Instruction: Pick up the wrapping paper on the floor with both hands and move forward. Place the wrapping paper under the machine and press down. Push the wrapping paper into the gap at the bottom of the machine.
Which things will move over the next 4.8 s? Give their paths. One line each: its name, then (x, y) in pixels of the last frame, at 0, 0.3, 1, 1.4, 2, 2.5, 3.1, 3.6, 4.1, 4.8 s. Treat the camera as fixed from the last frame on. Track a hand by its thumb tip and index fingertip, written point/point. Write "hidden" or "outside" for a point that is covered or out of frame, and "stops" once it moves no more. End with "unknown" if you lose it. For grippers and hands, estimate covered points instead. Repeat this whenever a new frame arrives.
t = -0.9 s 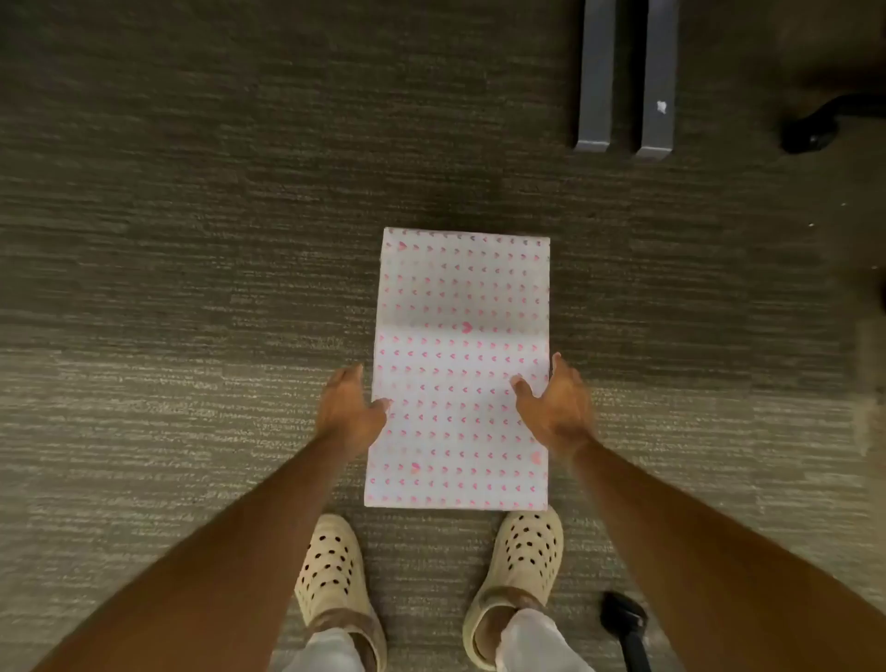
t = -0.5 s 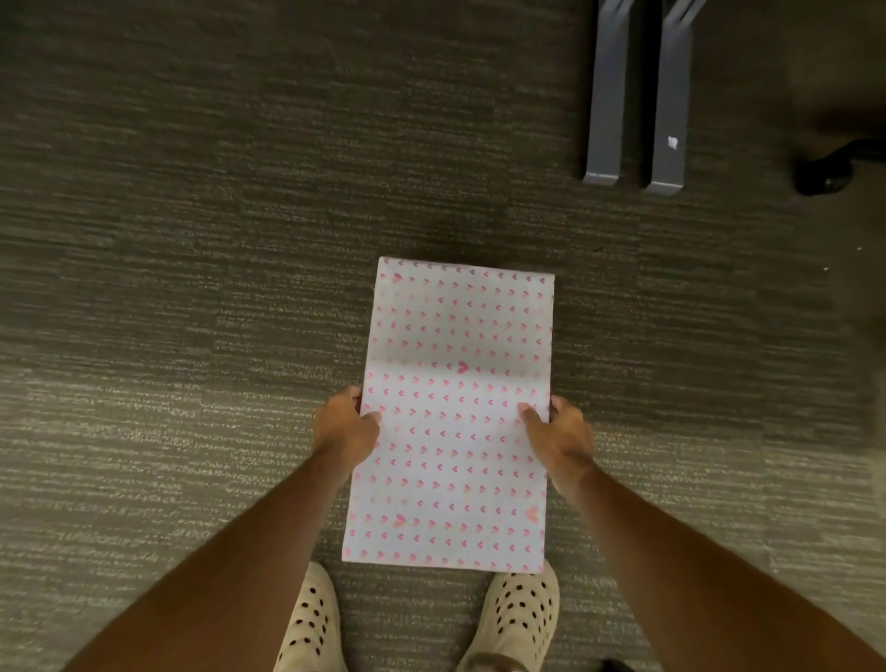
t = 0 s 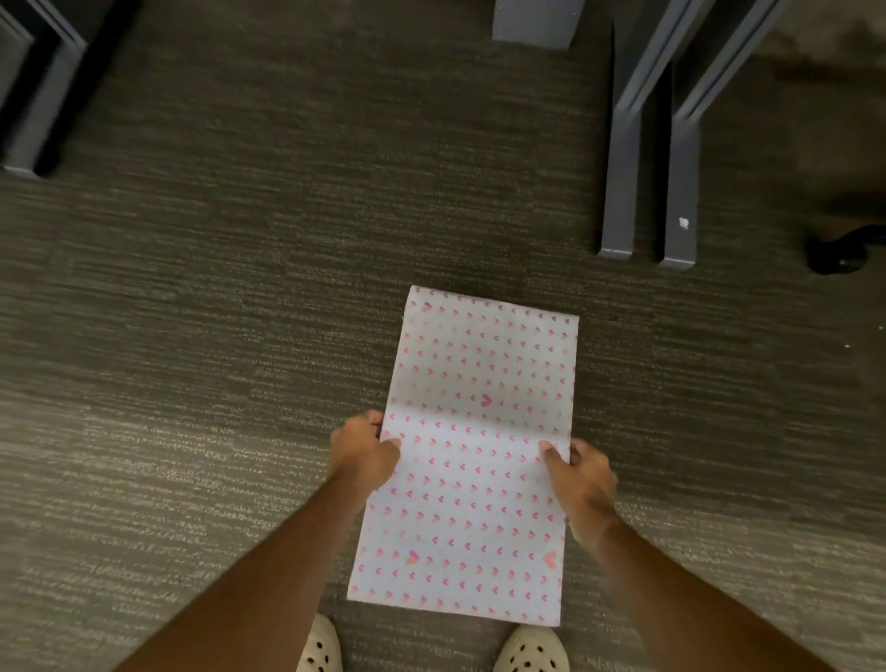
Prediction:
white box wrapped in pink heart-patterned paper: (475, 450) (470, 361) (470, 225) (475, 178) (482, 172) (481, 180) stops
left hand: (397, 433)/(392, 424) (386, 345)/(381, 339) (403, 198)/(399, 198) (410, 157)/(406, 159) (424, 156)/(414, 152) (436, 161)/(417, 140) (469, 145)/(442, 63) (473, 147)/(448, 66) (473, 155)/(448, 80) (422, 164)/(412, 164)
right hand: (542, 437)/(550, 435) (543, 346)/(548, 346) (537, 199)/(564, 211) (537, 149)/(563, 160) (540, 149)/(562, 153) (529, 157)/(553, 160) (504, 149)/(553, 83) (507, 146)/(558, 79) (512, 155)/(561, 89) (534, 170)/(546, 173)

